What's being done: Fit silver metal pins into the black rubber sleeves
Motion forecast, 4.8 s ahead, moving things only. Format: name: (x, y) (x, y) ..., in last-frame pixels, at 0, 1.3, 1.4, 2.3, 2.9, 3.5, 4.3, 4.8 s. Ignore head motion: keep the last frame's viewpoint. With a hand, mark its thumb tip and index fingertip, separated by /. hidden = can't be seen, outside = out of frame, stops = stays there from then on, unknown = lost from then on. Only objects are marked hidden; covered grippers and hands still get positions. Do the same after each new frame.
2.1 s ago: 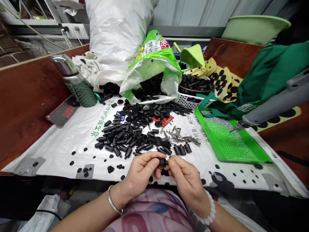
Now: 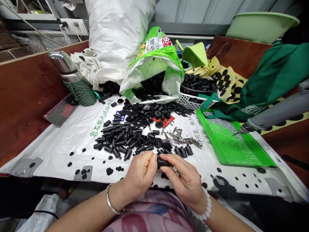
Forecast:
black rubber sleeve: (163, 162) (181, 134) (192, 142) (205, 143) (207, 146) (187, 153) (181, 158) (183, 160)
left hand: (155, 156)/(151, 169) (143, 127)/(139, 132) (141, 124)/(137, 128) (187, 115)/(186, 116) (177, 124)/(177, 124) (180, 156)/(186, 141) (176, 147)/(171, 159) (176, 152)/(172, 163)
right hand: (165, 167)/(159, 158) (182, 137)/(180, 131) (191, 146)/(192, 138) (204, 147)/(206, 139) (206, 150)/(208, 142) (194, 157)/(188, 146) (188, 163)/(185, 152) (185, 164)/(181, 155)

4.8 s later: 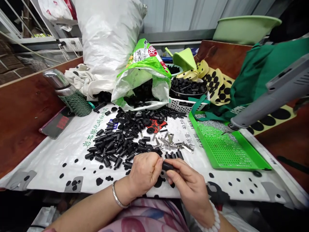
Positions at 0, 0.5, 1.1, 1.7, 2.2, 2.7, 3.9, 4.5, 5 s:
black rubber sleeve: hidden hidden hidden (180, 130) (170, 146) (171, 152) (163, 151) stops
left hand: (160, 159)/(157, 170) (145, 142)/(140, 152) (154, 123)/(149, 126) (167, 120)/(168, 120) (170, 141)/(165, 144) (173, 148)/(165, 148) (163, 150)/(157, 150) (157, 142)/(164, 155) (158, 153)/(159, 151)
right hand: (170, 171)/(165, 162) (166, 143)/(163, 133) (170, 117)/(171, 114) (181, 132)/(177, 130) (174, 148)/(170, 145) (175, 154)/(172, 153) (170, 153)/(167, 159) (163, 156)/(160, 148) (165, 157)/(161, 149)

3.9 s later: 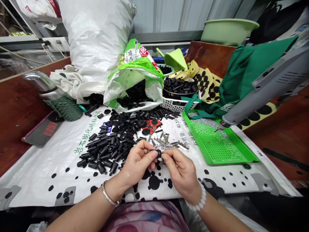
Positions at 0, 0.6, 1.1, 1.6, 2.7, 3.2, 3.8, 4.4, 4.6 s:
black rubber sleeve: hidden hidden hidden hidden hidden hidden (156, 123) (145, 142) (143, 146)
left hand: (158, 152)/(153, 153) (153, 145)/(160, 157) (153, 156)/(155, 153) (150, 152)/(149, 159) (144, 129)/(143, 128) (155, 134)/(155, 134) (136, 137)/(138, 136) (140, 140)/(139, 142) (139, 139)/(137, 147)
right hand: (166, 155)/(163, 160) (159, 158)/(155, 150) (161, 159)/(156, 151) (161, 163)/(157, 156) (163, 127)/(164, 128) (159, 118)/(159, 118) (158, 125)/(156, 121) (148, 144)/(143, 138) (147, 148)/(141, 143)

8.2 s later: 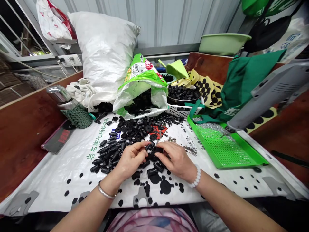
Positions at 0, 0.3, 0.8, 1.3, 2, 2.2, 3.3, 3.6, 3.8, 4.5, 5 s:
black rubber sleeve: (157, 150) (158, 155) (158, 156) (156, 158) (158, 162) (159, 165) (162, 168) (162, 169) (163, 168) (164, 167) (163, 166)
left hand: (148, 152)/(151, 144) (148, 146)/(144, 146) (149, 151)/(147, 149) (150, 153)/(148, 164) (151, 157)/(149, 168) (153, 156)/(150, 166) (156, 160)/(153, 171) (155, 162)/(153, 172) (155, 159)/(153, 171) (157, 160)/(154, 172) (157, 162)/(154, 173)
right hand: (158, 153)/(156, 148) (158, 157)/(156, 152) (161, 158)/(156, 152) (161, 163)/(155, 156) (159, 165)/(155, 161) (160, 168)/(156, 162) (163, 168)/(159, 169) (162, 170)/(158, 168) (164, 172)/(160, 166) (164, 169)/(160, 165) (162, 166)/(160, 165)

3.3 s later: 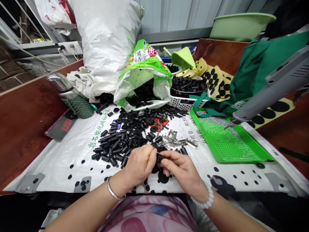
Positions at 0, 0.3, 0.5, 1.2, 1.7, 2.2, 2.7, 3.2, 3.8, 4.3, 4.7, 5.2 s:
black rubber sleeve: hidden hidden hidden hidden hidden hidden hidden hidden (158, 119) (148, 136) (147, 140) (151, 145)
left hand: (155, 150)/(151, 161) (153, 152)/(151, 162) (153, 150)/(150, 161) (155, 151)/(151, 162) (155, 153)/(152, 163) (145, 138)/(145, 141) (166, 123)/(167, 125) (141, 134)/(142, 134) (137, 132)/(138, 132) (144, 136)/(143, 136) (140, 137)/(139, 148) (144, 140)/(143, 151)
right hand: (161, 159)/(157, 159) (160, 160)/(156, 159) (162, 162)/(158, 156) (162, 159)/(159, 155) (160, 157)/(158, 156) (166, 129)/(164, 127) (176, 125)/(175, 124) (159, 114)/(160, 111) (159, 121)/(157, 118) (152, 138)/(148, 133) (151, 145)/(145, 137) (156, 148)/(149, 140)

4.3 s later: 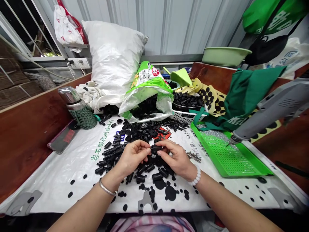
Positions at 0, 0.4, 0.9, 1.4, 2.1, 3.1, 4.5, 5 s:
black rubber sleeve: (156, 149) (156, 154) (160, 158) (164, 163) (165, 168) (169, 153) hidden hidden
black rubber sleeve: hidden hidden hidden hidden hidden hidden (158, 135) (160, 146)
left hand: (152, 149)/(150, 149) (149, 151)/(147, 161) (153, 153)/(151, 165) (160, 157)/(155, 164) (162, 162)/(158, 171) (150, 147)/(148, 150) (144, 136)/(144, 134) (154, 143)/(155, 142)
right hand: (160, 151)/(156, 146) (160, 159)/(154, 150) (165, 162)/(159, 154) (167, 164)/(161, 159) (169, 166)/(167, 174) (172, 155)/(168, 152) (159, 137)/(157, 132) (162, 150)/(158, 144)

